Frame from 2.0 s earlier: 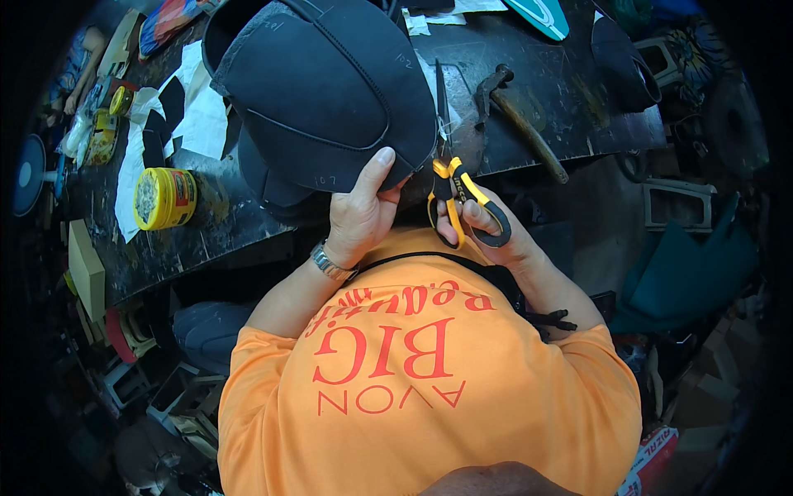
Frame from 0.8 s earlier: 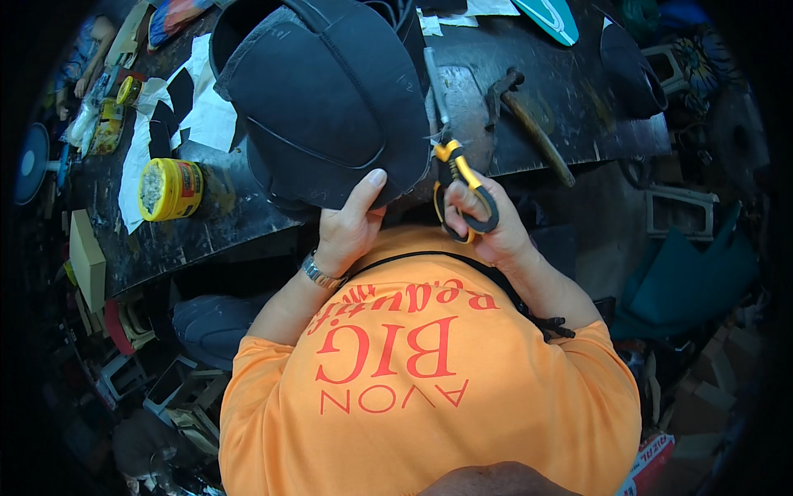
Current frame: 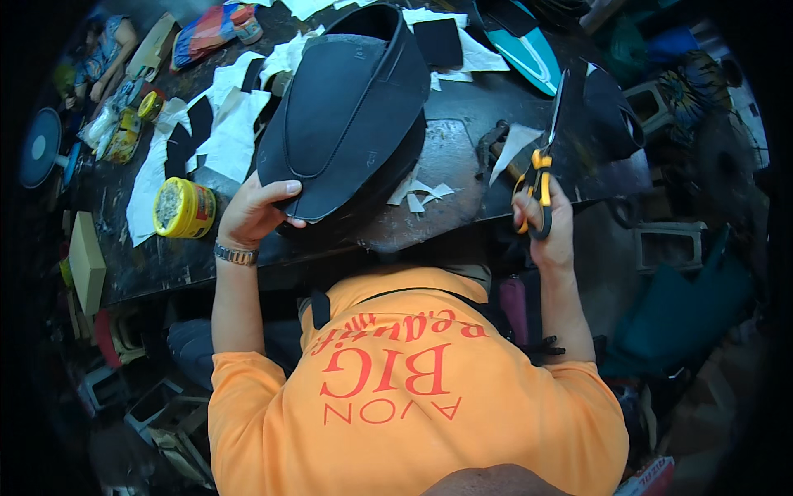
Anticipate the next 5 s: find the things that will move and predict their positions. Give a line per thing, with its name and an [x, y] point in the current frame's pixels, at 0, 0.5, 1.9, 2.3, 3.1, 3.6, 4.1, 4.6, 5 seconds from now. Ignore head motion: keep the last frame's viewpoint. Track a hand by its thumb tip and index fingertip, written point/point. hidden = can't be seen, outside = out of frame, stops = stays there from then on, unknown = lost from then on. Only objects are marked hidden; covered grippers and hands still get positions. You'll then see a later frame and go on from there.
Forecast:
yellow and black scissors: [541, 161] [649, 149] [432, 213] [508, 129] [503, 90] [430, 207] [426, 206] [440, 198] [458, 203]
black shoe upper: [343, 114] [337, 129] [363, 73] stops
black shoe upper: [612, 114] [612, 114] [339, 156] [349, 168] [356, 188] [333, 212] [342, 213] [347, 218] [350, 232]
left hand: [294, 183]/[305, 155] [264, 196]/[255, 182] [290, 107]/[299, 105] [305, 133]/[334, 84] [363, 149]/[373, 108] [315, 149]/[324, 126] [316, 152]/[327, 127] [325, 167]/[340, 135] [341, 192]/[359, 159]
right hand: [512, 194]/[521, 184] [638, 136]/[639, 154] [435, 252]/[441, 243] [500, 159]/[481, 153] [443, 144]/[466, 105] [442, 245]/[425, 233] [433, 244]/[426, 234] [445, 243]/[448, 223] [483, 240]/[468, 221]

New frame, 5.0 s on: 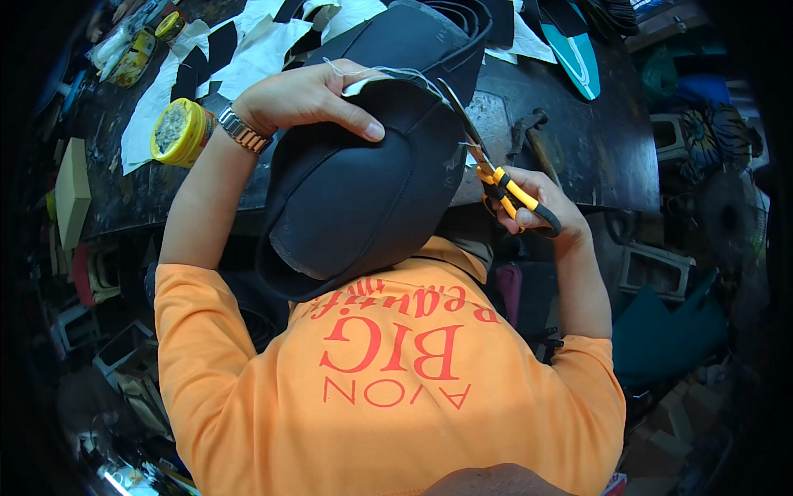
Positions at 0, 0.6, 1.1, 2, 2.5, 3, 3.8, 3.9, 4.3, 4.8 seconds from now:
yellow and black scissors: [492, 176] [504, 180] [505, 182] [439, 189] [481, 195] [493, 192] [484, 192] [483, 193] [485, 173] [485, 170]
black shoe upper: [359, 186] [358, 196] [359, 201] [364, 57] [409, 77] [432, 75] [432, 80] [432, 81] [423, 81] [421, 82]
left hand: [378, 137]/[400, 109] [385, 158]/[409, 131] [386, 166]/[414, 140] [318, 94]/[320, 81] [322, 112]/[383, 96] [449, 127]/[453, 100] [462, 139]/[458, 107] [460, 139]/[455, 106] [445, 149]/[443, 115] [434, 157]/[438, 128]
right hand: [514, 219]/[495, 196] [539, 215]/[508, 199] [535, 221]/[513, 201] [466, 221]/[436, 221] [504, 237]/[469, 215] [521, 235]/[469, 211] [506, 230]/[460, 221] [502, 231]/[460, 222] [508, 202]/[465, 204] [505, 199]/[467, 206]

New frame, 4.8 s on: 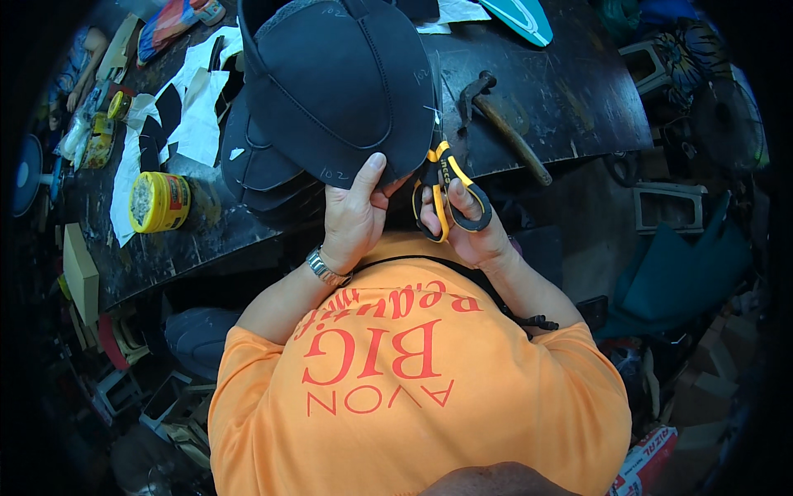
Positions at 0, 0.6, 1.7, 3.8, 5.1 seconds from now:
yellow and black scissors: [439, 154] [556, 104] stops
black shoe upper: [338, 89] [230, 36] [309, 100] [618, 73] [623, 77]
stack of black shoe uppers: [275, 202] [275, 202] [275, 202] [591, 68] [591, 69]
teal shoe upper: [520, 17] [520, 17] [520, 17] [520, 17] [350, 124]
left hand: [374, 159]/[371, 128] [186, 100]/[215, 51] [261, 164]/[267, 153] [407, 136]/[390, 83] [269, 149]/[251, 112]
right hand: [459, 181]/[428, 197] [556, 131]/[569, 135] [571, 115]/[588, 118] [656, 109]/[665, 88] [387, 199]/[366, 169]

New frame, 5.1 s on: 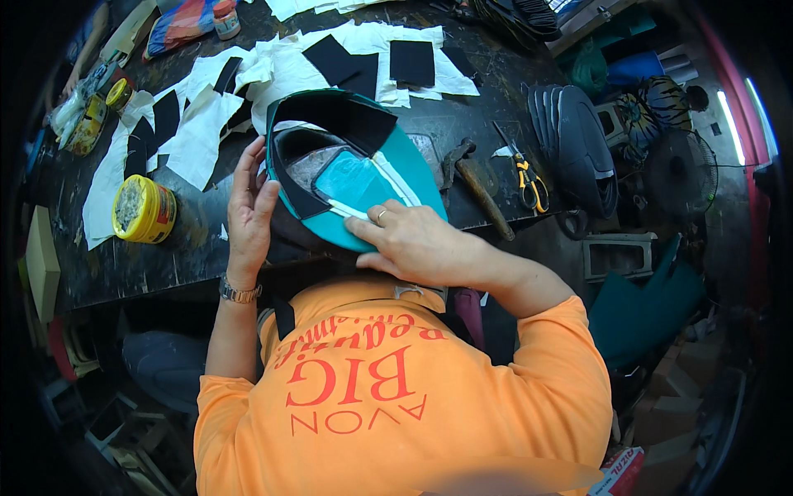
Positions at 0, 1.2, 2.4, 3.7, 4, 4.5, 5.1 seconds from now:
teal shoe upper: [353, 174] [364, 181] [364, 180] [365, 182] [365, 182] [365, 182] [391, 194]
white lining with black tongue: [202, 133] [202, 133] [202, 133] [194, 126] [226, 142] [308, 172] [274, 198]
white lining with black tongue: [451, 72] [488, 86] [315, 46] [316, 57] stops
left hand: [273, 183]/[256, 142] [279, 186]/[273, 149] [304, 190]/[291, 148] [147, 125]/[167, 102] [169, 134]/[196, 102] [239, 171]/[219, 133] [241, 221]/[242, 189]
right hand: [374, 245]/[358, 216] [525, 112]/[534, 88] [364, 42]/[367, 30] [385, 56]/[405, 21] [346, 61]/[335, 53] [354, 122]/[356, 109] [380, 113]/[389, 75]

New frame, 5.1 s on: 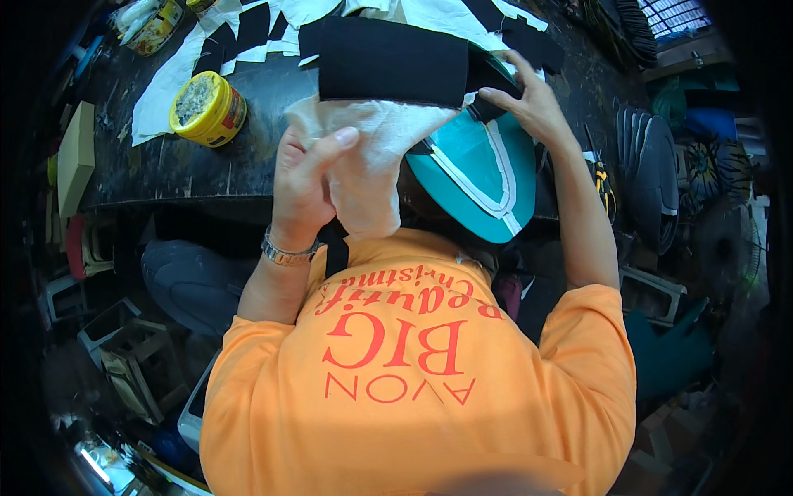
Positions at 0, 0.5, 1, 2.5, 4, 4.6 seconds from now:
teal shoe upper: [477, 161] [461, 179] [449, 118] stops
white lining with black tongue: [378, 124] [391, 152] [436, 181] [435, 174] [431, 174] [428, 174]
left hand: [335, 137]/[345, 105] [320, 147]/[341, 127] [404, 156]/[408, 130] [399, 144]/[409, 135] [395, 140]/[404, 81] [388, 130]/[399, 93]
right hand: [489, 79]/[504, 46] [514, 140]/[537, 106] [475, 205]/[480, 189] [484, 178]/[485, 167] [484, 175]/[487, 169] [487, 171]/[491, 164]

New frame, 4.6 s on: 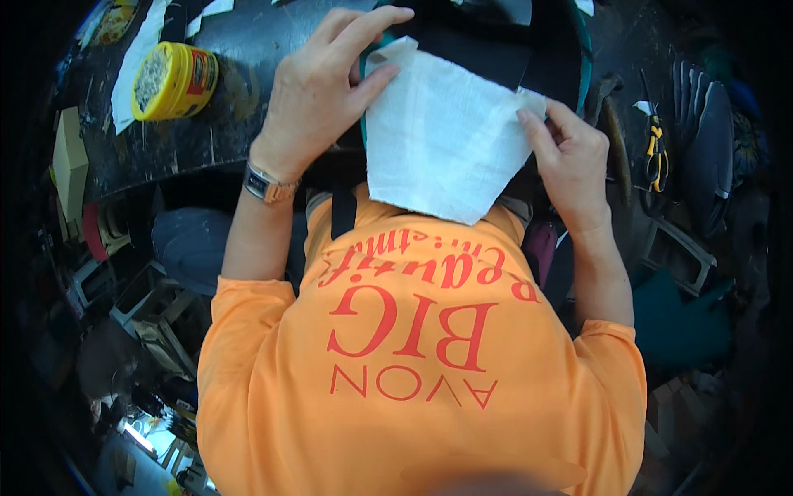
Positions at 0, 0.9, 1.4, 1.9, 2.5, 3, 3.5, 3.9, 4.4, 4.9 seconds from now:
teal shoe upper: [477, 56] [477, 56] [477, 56] [477, 56] [477, 56] [477, 56] [448, 94] [486, 104] [480, 103] [472, 112]
white lining with black tongue: [449, 118] [448, 109] [453, 109] [456, 104] [454, 106] [466, 119] [566, 73] [575, 31] [597, 21] [597, 21]
left hand: [392, 64]/[401, 16] [391, 64]/[383, 46] [391, 48]/[382, 38] [383, 42]/[376, 34] [400, 48]/[395, 31] [455, 73]/[479, 45] [376, 32]/outside [411, 54]/[404, 13] [510, 13]/[535, 1] [507, 23]/[516, 15]
right hand: [525, 114]/[530, 104] [526, 117]/[529, 101] [529, 120]/[529, 105] [527, 133]/[526, 111] [521, 115]/[529, 106] [521, 120]/[528, 106] [640, 72]/[647, 55] [622, 33]/outside [544, 20]/[532, 17] [536, 22]/[527, 23]

